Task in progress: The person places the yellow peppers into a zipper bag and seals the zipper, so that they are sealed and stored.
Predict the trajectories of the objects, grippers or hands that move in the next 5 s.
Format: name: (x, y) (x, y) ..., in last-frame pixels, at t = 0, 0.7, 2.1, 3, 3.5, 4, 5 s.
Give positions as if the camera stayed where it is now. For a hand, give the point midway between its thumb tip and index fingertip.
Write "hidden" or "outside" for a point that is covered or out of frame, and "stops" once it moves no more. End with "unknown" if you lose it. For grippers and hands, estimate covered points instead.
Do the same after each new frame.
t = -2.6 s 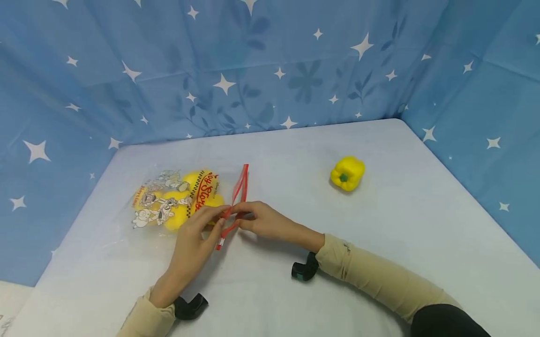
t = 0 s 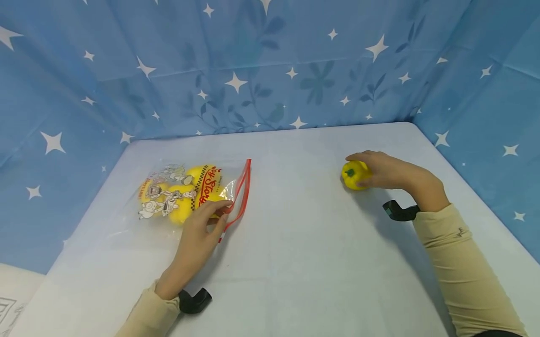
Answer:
yellow bell pepper: (356, 175) (349, 172) (287, 195) (271, 200) (261, 198) (257, 202) (247, 198)
left hand: (233, 212) (233, 211) (237, 215) (241, 219) stops
right hand: (356, 174) (351, 167) (294, 186) (281, 191) (275, 194) (274, 199) (264, 211)

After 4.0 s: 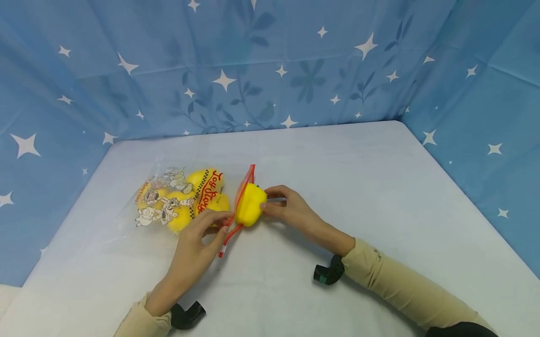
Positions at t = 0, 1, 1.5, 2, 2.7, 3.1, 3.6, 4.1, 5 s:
yellow bell pepper: (250, 205) (239, 201) (232, 190) (225, 184) (230, 174) (233, 172) (231, 170) stops
clear printed zipper bag with red seal: (188, 200) (188, 202) (186, 201) (186, 200) (192, 191) (194, 189) stops
left hand: (234, 224) (235, 224) (236, 224) (236, 216) (246, 198) (249, 193) (247, 194) (245, 192) (271, 222)
right hand: (267, 200) (257, 213) (250, 207) (245, 198) (253, 189) (260, 201) (247, 226) (249, 219) (262, 203)

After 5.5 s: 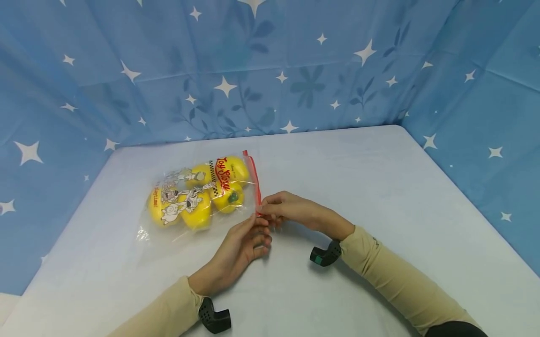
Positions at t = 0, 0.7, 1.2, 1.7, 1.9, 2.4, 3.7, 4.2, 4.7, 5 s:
yellow bell pepper: (235, 171) (235, 172) (235, 172) (235, 173) (236, 172) (242, 175) (258, 175) (265, 175) stops
clear printed zipper bag with red seal: (198, 194) (198, 194) (197, 194) (197, 195) (197, 194) (202, 196) (220, 193) (228, 191) (231, 188) (231, 188)
left hand: (265, 220) (259, 220) (260, 221) (260, 220) (258, 222) (261, 226) (252, 238) stops
right hand: (265, 216) (260, 216) (260, 212) (258, 214) (258, 215) (265, 209) (277, 190) (287, 183) (291, 179) (291, 178)

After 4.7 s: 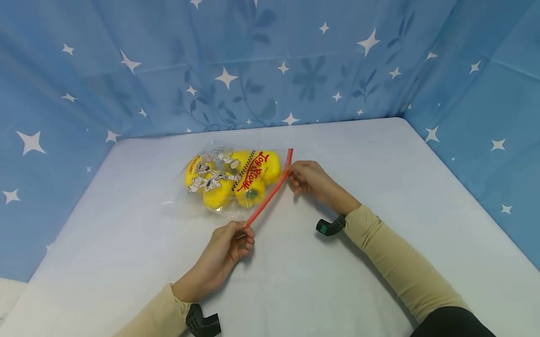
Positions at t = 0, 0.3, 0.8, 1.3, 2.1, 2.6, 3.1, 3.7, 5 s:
yellow bell pepper: (267, 167) (267, 165) (268, 164) (267, 161) (271, 162) (271, 162) (278, 162) (278, 162) (273, 158)
left hand: (253, 230) (252, 230) (248, 232) (247, 233) (262, 184) (295, 141) (299, 147) (296, 144) (292, 188)

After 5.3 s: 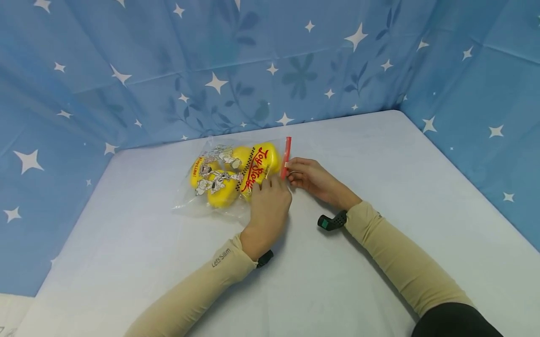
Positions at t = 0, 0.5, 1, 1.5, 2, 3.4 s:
yellow bell pepper: (267, 158) (271, 158) (271, 161) (273, 165) (280, 170) (280, 167)
clear printed zipper bag with red seal: (234, 178) (237, 176) (238, 178) (239, 182) (245, 187) (248, 179)
left hand: (282, 187) (285, 197) (288, 199) (289, 198) (297, 206) (285, 200)
right hand: (290, 168) (295, 161) (295, 162) (298, 163) (308, 157) (323, 151)

